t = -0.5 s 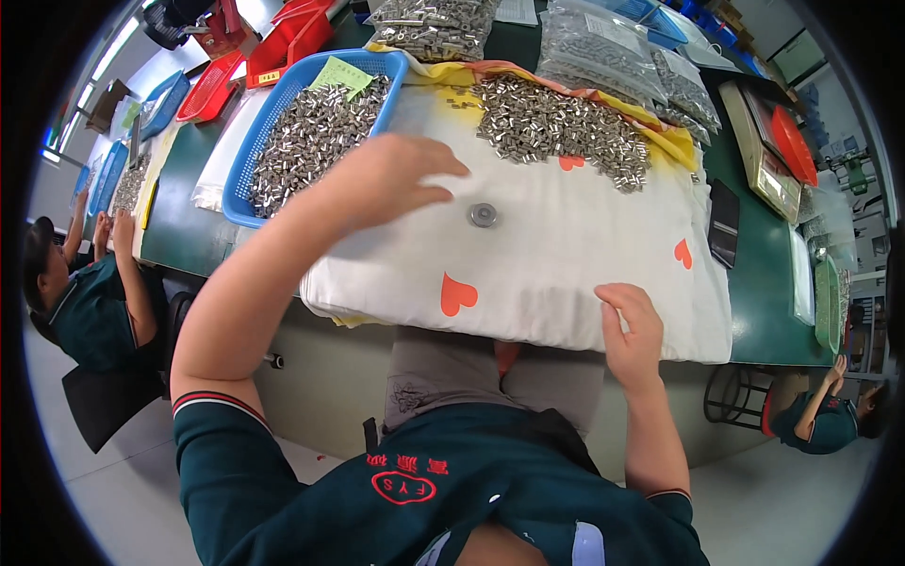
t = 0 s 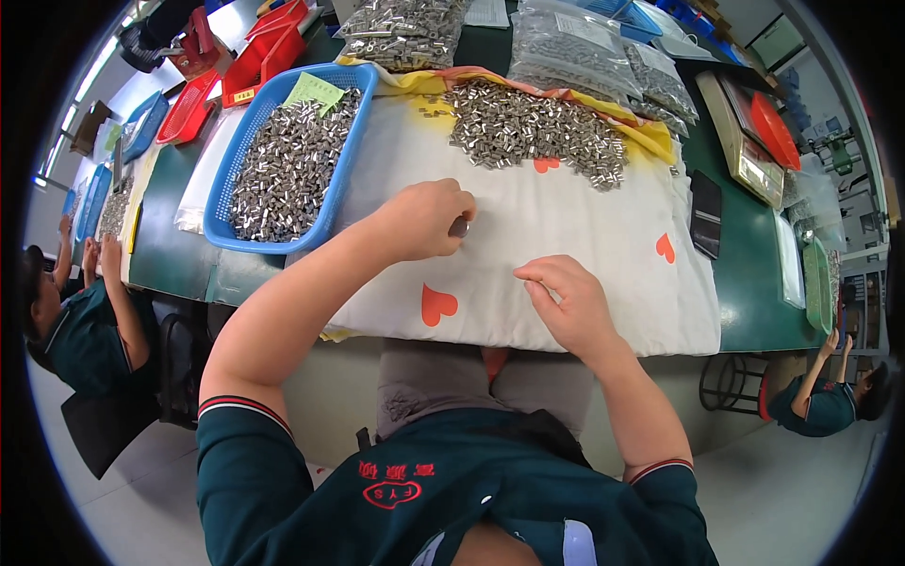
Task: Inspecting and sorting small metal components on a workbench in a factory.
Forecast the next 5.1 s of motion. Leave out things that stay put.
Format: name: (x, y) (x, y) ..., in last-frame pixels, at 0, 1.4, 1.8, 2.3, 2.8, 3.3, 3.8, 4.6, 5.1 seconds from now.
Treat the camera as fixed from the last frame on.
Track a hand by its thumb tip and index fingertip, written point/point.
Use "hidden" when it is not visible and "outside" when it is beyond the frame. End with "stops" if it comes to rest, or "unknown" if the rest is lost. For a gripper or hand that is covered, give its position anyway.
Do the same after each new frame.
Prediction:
round metal ring gauge: (460, 226) (523, 192) (527, 199) (534, 218) (530, 201) (526, 202) (530, 205) (533, 215) (524, 199)
small metal sleeve: hidden (534, 193) (528, 207) (519, 226) (510, 245) stops
small metal sleeve: hidden hidden hidden hidden (542, 170) (532, 197) (536, 202) (518, 241) (518, 241)
left hand: (449, 238)/(464, 218) (513, 199)/(523, 176) (522, 211)/(528, 188) (532, 230)/(540, 210) (526, 218)/(532, 193) (521, 217)/(526, 191) (524, 217)/(530, 192) (525, 233)/(536, 208) (517, 214)/(523, 188)
right hand: (536, 282)/(526, 272) (545, 197)/(543, 187) (544, 201)/(542, 192) (554, 189)/(550, 182) (547, 177)/(548, 171) (540, 203)/(542, 196) (543, 207)/(543, 198) (547, 173)/(543, 169) (539, 202)/(537, 195)

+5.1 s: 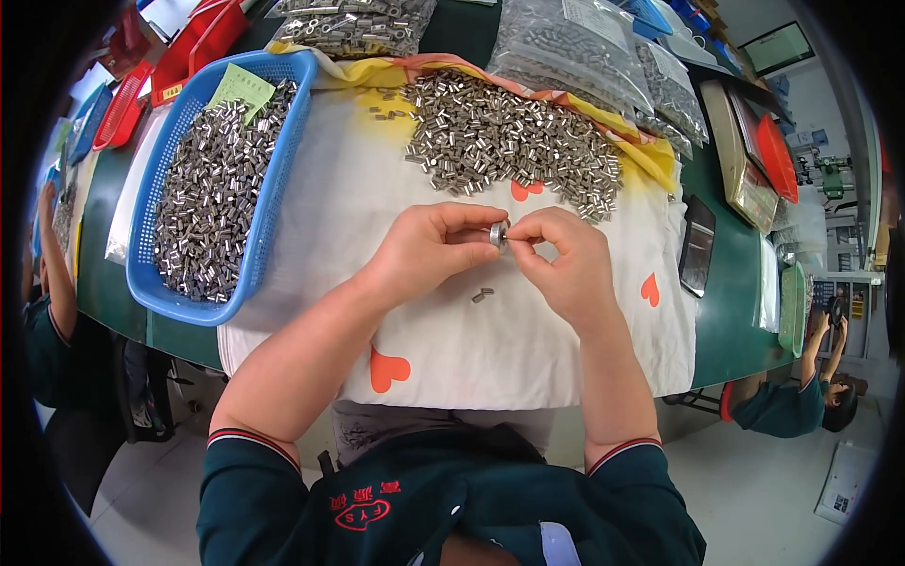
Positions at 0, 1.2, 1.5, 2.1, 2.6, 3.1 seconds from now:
round metal ring gauge: (498, 233) (506, 237) (502, 236) (503, 247) (508, 262) (500, 231)
small metal sleeve: (505, 236) (504, 298) stops
small metal sleeve: hidden (539, 211) (511, 238) (503, 269) (496, 295) (496, 295)
left hand: (488, 253)/(497, 216) (498, 254)/(509, 223) (494, 251)/(505, 219) (501, 265)/(510, 234) (503, 280)/(514, 250) (493, 244)/(500, 213)
right hand: (516, 242)/(515, 234) (544, 216)/(539, 209) (520, 244)/(520, 233) (527, 252)/(529, 246) (531, 192)/(533, 191) (523, 234)/(520, 226)

